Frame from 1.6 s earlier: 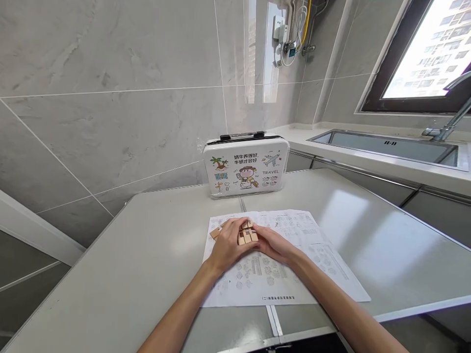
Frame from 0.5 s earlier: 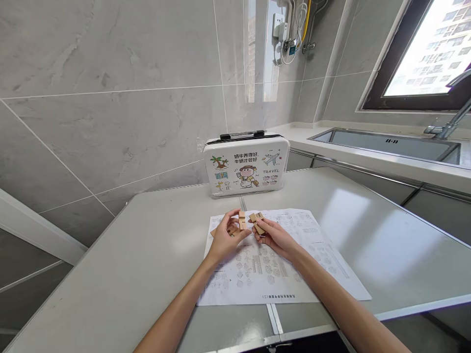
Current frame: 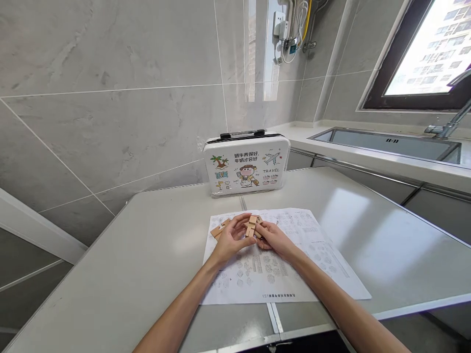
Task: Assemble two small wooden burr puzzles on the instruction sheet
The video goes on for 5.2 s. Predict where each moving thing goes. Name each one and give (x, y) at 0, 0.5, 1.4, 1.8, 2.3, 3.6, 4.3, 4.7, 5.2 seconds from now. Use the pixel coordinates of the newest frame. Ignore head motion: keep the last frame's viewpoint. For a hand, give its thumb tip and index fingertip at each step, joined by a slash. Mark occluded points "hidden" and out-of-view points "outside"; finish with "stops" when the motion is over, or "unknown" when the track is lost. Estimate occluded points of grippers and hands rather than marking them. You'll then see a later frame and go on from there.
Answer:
chunky wooden burr puzzle: (251, 227) (249, 224) (252, 228) (256, 235) (247, 224) (247, 228) (250, 231) (252, 229) (257, 234)
left hand: (257, 241)/(251, 216) (256, 234)/(246, 213) (258, 242)/(254, 220) (261, 253)/(261, 226) (256, 235)/(245, 214) (259, 239)/(247, 216) (262, 246)/(249, 217) (262, 245)/(249, 216) (260, 254)/(256, 221)
right hand: (253, 222)/(256, 234) (254, 220)/(250, 228) (258, 217)/(255, 222) (258, 217)/(252, 222) (262, 212)/(259, 217) (253, 223)/(257, 235) (255, 219)/(260, 240) (260, 214)/(257, 227) (258, 218)/(255, 228)

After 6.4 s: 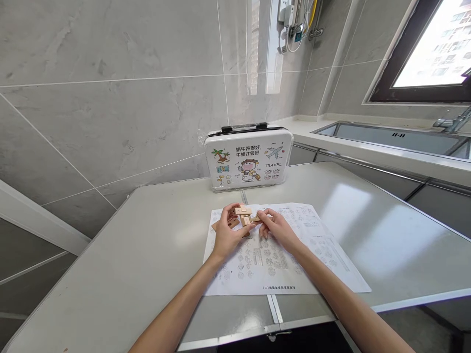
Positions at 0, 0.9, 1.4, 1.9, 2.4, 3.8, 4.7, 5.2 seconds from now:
chunky wooden burr puzzle: (245, 218) (248, 226) (248, 228) (248, 223) (248, 222) (297, 207) (305, 204) (305, 204)
left hand: (255, 225)/(240, 206) (259, 233)/(252, 215) (258, 233)/(253, 217) (260, 233)/(248, 212) (260, 232)/(246, 211) (242, 223)/(234, 215) (219, 211)/(221, 217) (221, 212)/(219, 224)
right hand: (258, 212)/(260, 221) (253, 218)/(262, 227) (252, 220)/(264, 230) (255, 216)/(250, 219) (255, 215)/(257, 226) (295, 203)/(297, 208) (272, 205)/(273, 209) (247, 236)/(244, 228)

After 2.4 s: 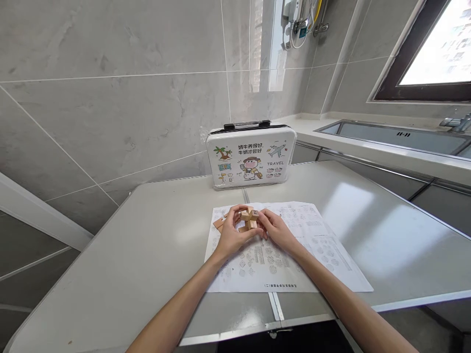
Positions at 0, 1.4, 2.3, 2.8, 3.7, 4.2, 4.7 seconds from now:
chunky wooden burr puzzle: (249, 220) (299, 205) (306, 202) stops
flat notched wooden piece marked 3: hidden (240, 230) (240, 230) (240, 230) (241, 224) (250, 204) (244, 209)
flat slotted wooden piece marked 2: (232, 222) (232, 222) (232, 222) (232, 222) (233, 219) (227, 210) (232, 210)
left hand: (262, 230)/(248, 209) (243, 221)/(236, 212) (221, 209)/(222, 215) (223, 210)/(220, 222) (232, 219)/(228, 220) (227, 210)/(231, 217) unknown
right hand: (257, 213)/(258, 223) (297, 202)/(299, 206) (274, 203)/(275, 207) (248, 233)/(245, 225) (253, 224)/(247, 225) (259, 208)/(256, 215) (255, 211)/(249, 217)

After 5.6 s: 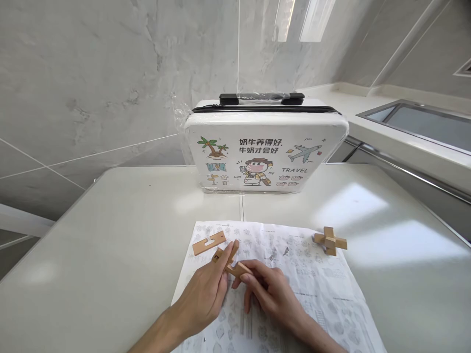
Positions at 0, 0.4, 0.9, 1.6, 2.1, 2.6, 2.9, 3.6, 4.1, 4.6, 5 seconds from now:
flat notched wooden piece marked 3: (231, 266) (229, 265) (234, 259) (241, 252) (240, 254) (234, 263) (226, 281) (220, 304) (220, 307) (227, 282) (229, 274)
flat slotted wooden piece marked 2: (230, 256) (240, 268) (244, 264) (246, 259) (245, 260) (241, 266) (231, 281) (219, 305) (221, 304) (228, 276) (232, 268)
flat notched wooden piece marked 1: (209, 242) (209, 242) (209, 242) (212, 242) (206, 240) (191, 226) (202, 250) (218, 312) (225, 314) (231, 288) (234, 282)
left hand: (223, 272)/(232, 240) (234, 285)/(250, 255) (232, 279)/(244, 261) (220, 263)/(215, 241) (210, 246)/(204, 251) (187, 232)/(191, 235) (193, 239)/(198, 251) (219, 268)/(220, 282) (231, 278)/(227, 280) (222, 262)/(231, 260) (236, 311)/(234, 251)
right hand: (244, 273)/(235, 273) (238, 282)/(241, 291) (244, 273)/(241, 280) (249, 267)/(246, 275) (247, 268)/(246, 278) (245, 275)/(242, 282) (241, 284)/(236, 286) (235, 305)/(227, 303) (235, 306)/(229, 306) (243, 283)/(238, 286) (247, 277)/(243, 281)

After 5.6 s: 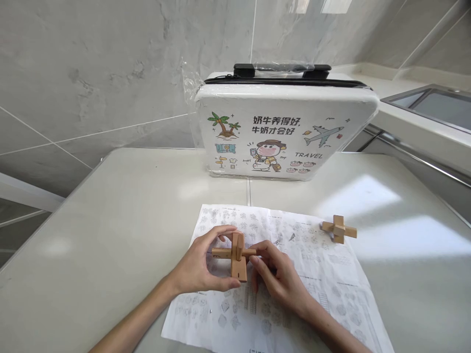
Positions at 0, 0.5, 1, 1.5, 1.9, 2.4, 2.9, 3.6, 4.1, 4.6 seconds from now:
flat notched wooden piece marked 3: (234, 253) (234, 252) (235, 252) (236, 262) (238, 260) (277, 212) (300, 210) (307, 210) stops
flat slotted wooden piece marked 2: (237, 248) (236, 249) (235, 248) (239, 255) (241, 253) (283, 211) (306, 210) (312, 210) stops
flat notched wooden piece marked 1: (238, 261) (237, 260) (235, 259) (236, 270) (238, 267) (276, 214) (299, 209) (304, 208) stops
left hand: (240, 287)/(236, 231) (236, 283)/(235, 230) (236, 281)/(234, 227) (236, 292)/(238, 231) (237, 282)/(237, 228) (234, 250)/(235, 227) stops
right hand: (252, 255)/(248, 259) (253, 256)/(248, 259) (254, 255)/(249, 259) (247, 269)/(249, 274) (249, 264)/(253, 276) (284, 223)/(277, 232) (300, 218)/(293, 223) (305, 216)/(303, 222) (305, 218)/(305, 222) (296, 220)/(289, 223)

